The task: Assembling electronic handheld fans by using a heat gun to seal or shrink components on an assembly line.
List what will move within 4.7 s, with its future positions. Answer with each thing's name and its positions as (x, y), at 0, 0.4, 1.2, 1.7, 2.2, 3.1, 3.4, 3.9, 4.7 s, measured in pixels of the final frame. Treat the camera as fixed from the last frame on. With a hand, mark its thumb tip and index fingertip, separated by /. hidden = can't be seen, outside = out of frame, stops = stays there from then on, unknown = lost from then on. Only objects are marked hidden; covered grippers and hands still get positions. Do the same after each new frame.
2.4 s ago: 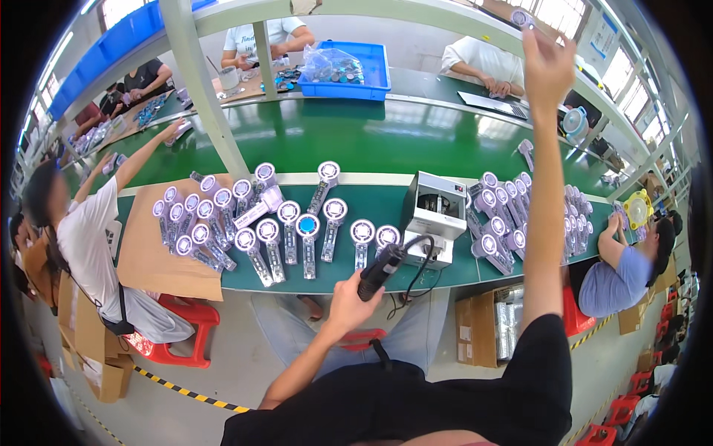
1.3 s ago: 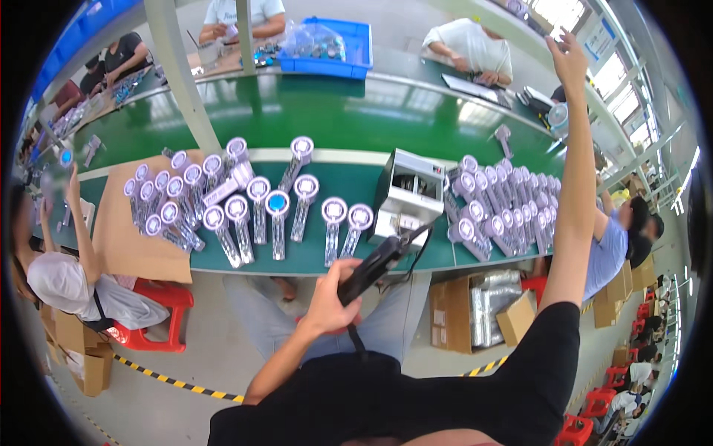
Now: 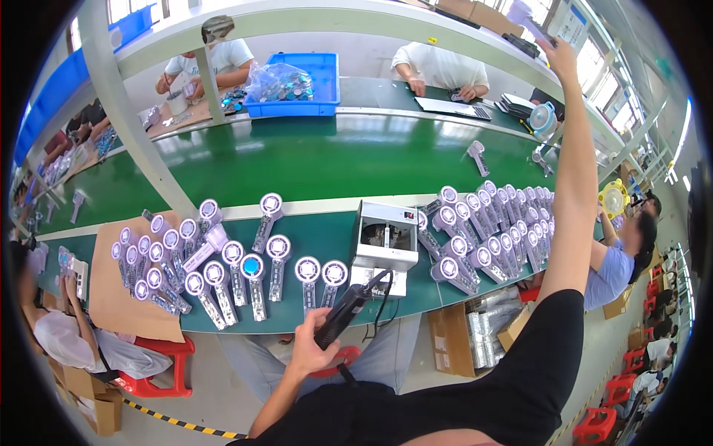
black corded electric screwdriver: (342, 316) (347, 316) (416, 340) (430, 263) (413, 244) (341, 262) (335, 267) (331, 270) (413, 254)
lilac handheld fan: (528, 21) (543, 53) hidden hidden hidden hidden hidden hidden hidden
left hand: (337, 340)/(329, 311) (339, 340)/(332, 311) (389, 368)/(391, 341) (334, 325)/(326, 301) (337, 324)/(330, 303) stops
right hand: (537, 38)/(549, 41) (544, 62)/(559, 69) (409, 355)/(423, 308) (418, 245)/(456, 217) (405, 222)/(425, 192) (325, 255)/(356, 209) (319, 260)/(341, 223) (315, 267)/(334, 232) (412, 234)/(433, 199)

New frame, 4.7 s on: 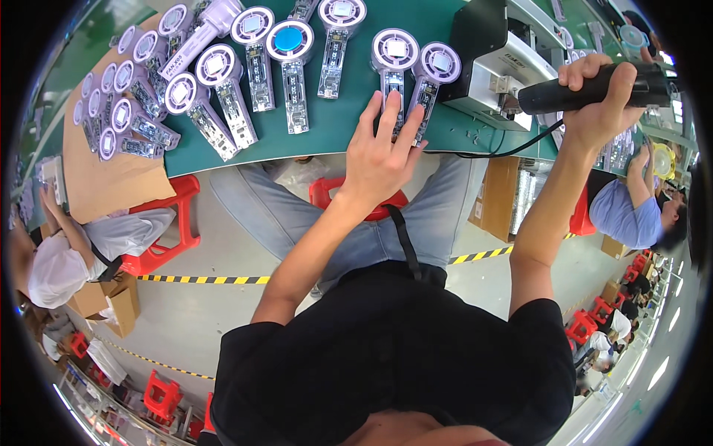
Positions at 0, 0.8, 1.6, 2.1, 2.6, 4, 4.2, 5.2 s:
black corded electric screwdriver: (590, 89) (592, 96) (497, 30) (499, 50) (618, 101) (506, 40) (497, 41) (482, 35)
right hand: (619, 70)/(630, 46) (639, 101)/(633, 50) (503, 7)/outside (535, 42)/(512, 9) (662, 102)/(641, 89) (545, 26)/(497, 19) (527, 24)/(486, 17) (523, 54)/outside

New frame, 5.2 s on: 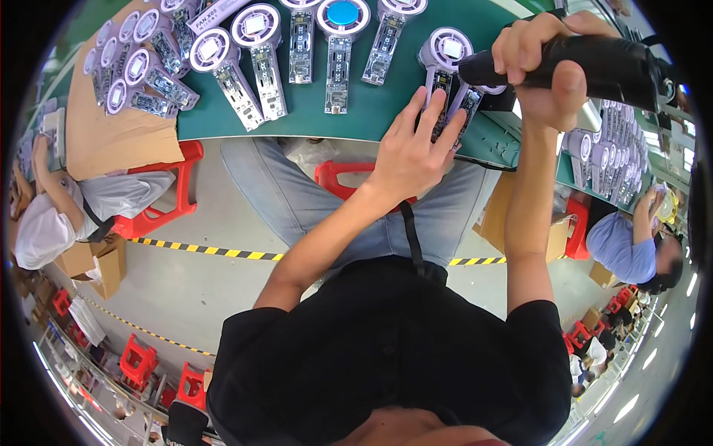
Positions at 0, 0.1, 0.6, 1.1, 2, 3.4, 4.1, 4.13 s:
black corded electric screwdriver: (559, 66) (557, 63) (582, 82) (631, 143) (545, 50) (539, 44) (632, 143) (631, 138)
left hand: (448, 147)/(464, 116) (447, 147)/(463, 116) (449, 146)/(464, 115) (448, 143)/(462, 113) (452, 147)/(466, 115) (452, 146)/(462, 115) (463, 139)/(471, 104) (464, 139)/(473, 105)
right hand: (592, 96)/(582, 16) (610, 110)/(597, 23) (616, 79)/(615, 38) (659, 137)/(663, 113) (545, 26)/outside (503, 12)/outside (652, 124)/(659, 110) (651, 120)/(657, 104)

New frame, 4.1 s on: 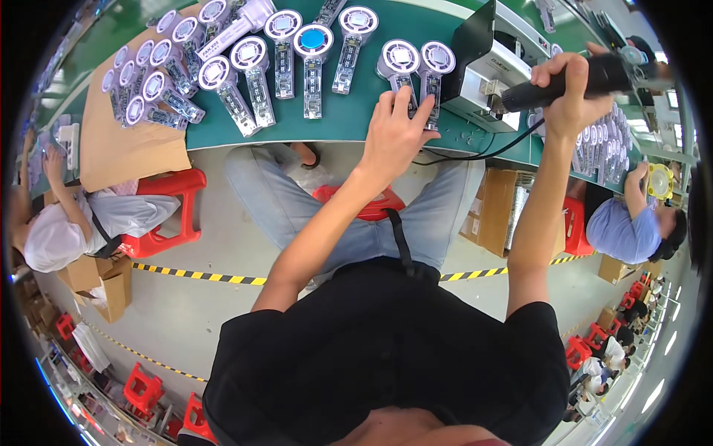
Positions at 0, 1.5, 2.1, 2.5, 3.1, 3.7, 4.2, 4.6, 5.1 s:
black corded electric screwdriver: (568, 83) (519, 131) (576, 97) (561, 85) (513, 115) (506, 120) (507, 130) (583, 102) (564, 78)
left hand: (430, 134)/(430, 101) (428, 134)/(436, 125) (421, 134)/(435, 124) (423, 135)/(438, 116) (430, 132)/(441, 119) (429, 133)/(440, 120) (428, 133)/(441, 118) (414, 135)/(425, 120) (413, 136)/(423, 125)
right hand: (577, 56)/(585, 44) (508, 133)/(539, 104) (585, 67)/(603, 60) (587, 65)/(580, 48) (511, 108)/(531, 69) (492, 116)/(526, 82) (490, 134)/(526, 97) (591, 72)/(610, 65) (583, 49)/(575, 45)

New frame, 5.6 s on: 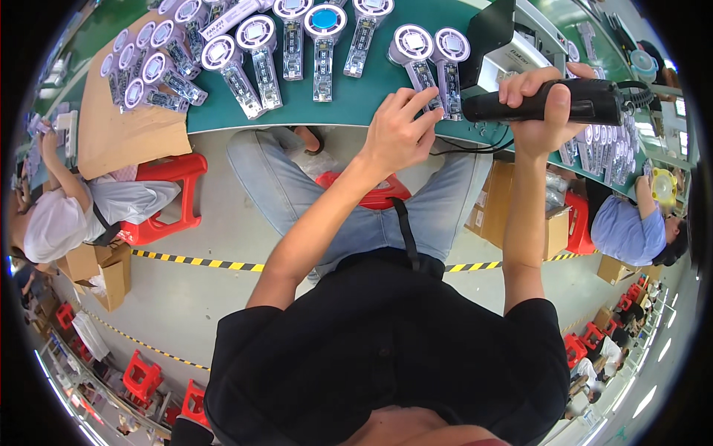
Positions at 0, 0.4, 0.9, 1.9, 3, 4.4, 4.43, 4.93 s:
black corded electric screwdriver: (543, 103) (534, 102) (533, 111) (564, 91) (508, 125) (464, 200) stops
lilac handheld fan with open handle: (417, 61) (417, 61) (417, 61) (417, 61) (417, 61) outside stops
lilac handheld fan with open handle: (450, 67) (450, 67) (450, 67) (450, 67) (450, 67) outside outside outside
left hand: (427, 124)/(439, 114) (428, 125)/(437, 114) (427, 125)/(438, 114) (426, 125)/(440, 96) (427, 126)/(441, 95) outside outside outside
right hand: (563, 93)/(571, 60) (542, 85)/(557, 62) (547, 102)/(558, 73) (600, 75)/(587, 50) (485, 127)/(530, 90) (486, 190)/(477, 194) stops

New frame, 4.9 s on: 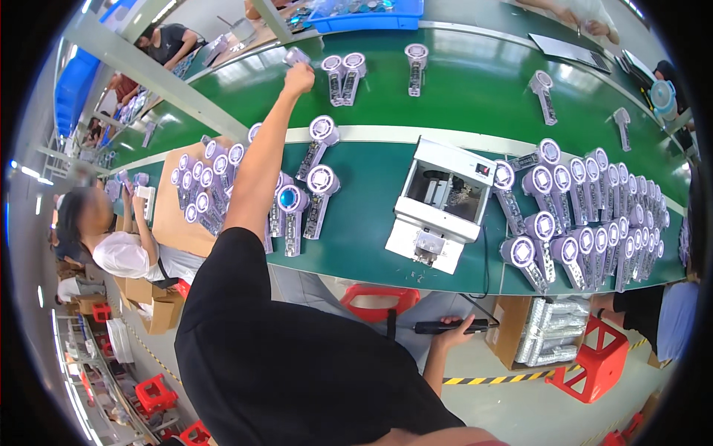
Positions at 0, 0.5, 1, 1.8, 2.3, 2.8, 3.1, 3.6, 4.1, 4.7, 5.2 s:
black corded electric screwdriver: (451, 327) (449, 328) (452, 326) (448, 329) (454, 336) (452, 336) (460, 327) (450, 328) (455, 334) (450, 274) (454, 236)
lilac handheld fan with open handle: (297, 60) (382, 57) (374, 146) (343, 161) stops
lilac handheld fan with open handle: (416, 67) (403, 60) (397, 156) (366, 161) stops
lilac handheld fan with open handle: (544, 94) (544, 94) (544, 94) (544, 94) (581, 88) (593, 111) (521, 150) (336, 244) (333, 213) stops
lilac handheld fan with open handle: (623, 126) (623, 126) (623, 126) (623, 126) (623, 126) (602, 116) (555, 177) (363, 257) (357, 222) (364, 222) (364, 222)
left hand: (308, 73)/(311, 68) (409, 83)/(389, 68) (392, 182)/(376, 166) (531, 97)/(517, 87) (585, 108)/(575, 106) (594, 116)/(584, 110) (504, 200)/(489, 158) (366, 286)/(350, 274) (358, 256)/(351, 230) (359, 256)/(360, 239) (361, 256)/(362, 242)
right hand: (474, 316)/(464, 320) (471, 318)/(460, 322) (475, 316)/(466, 319) (467, 319)/(460, 322) (470, 332)/(465, 333) (470, 331)/(466, 332) (482, 320)/(474, 322) (471, 318)/(466, 319) (473, 323)/(483, 317) (435, 241)/(481, 225) (456, 212)/(476, 181)

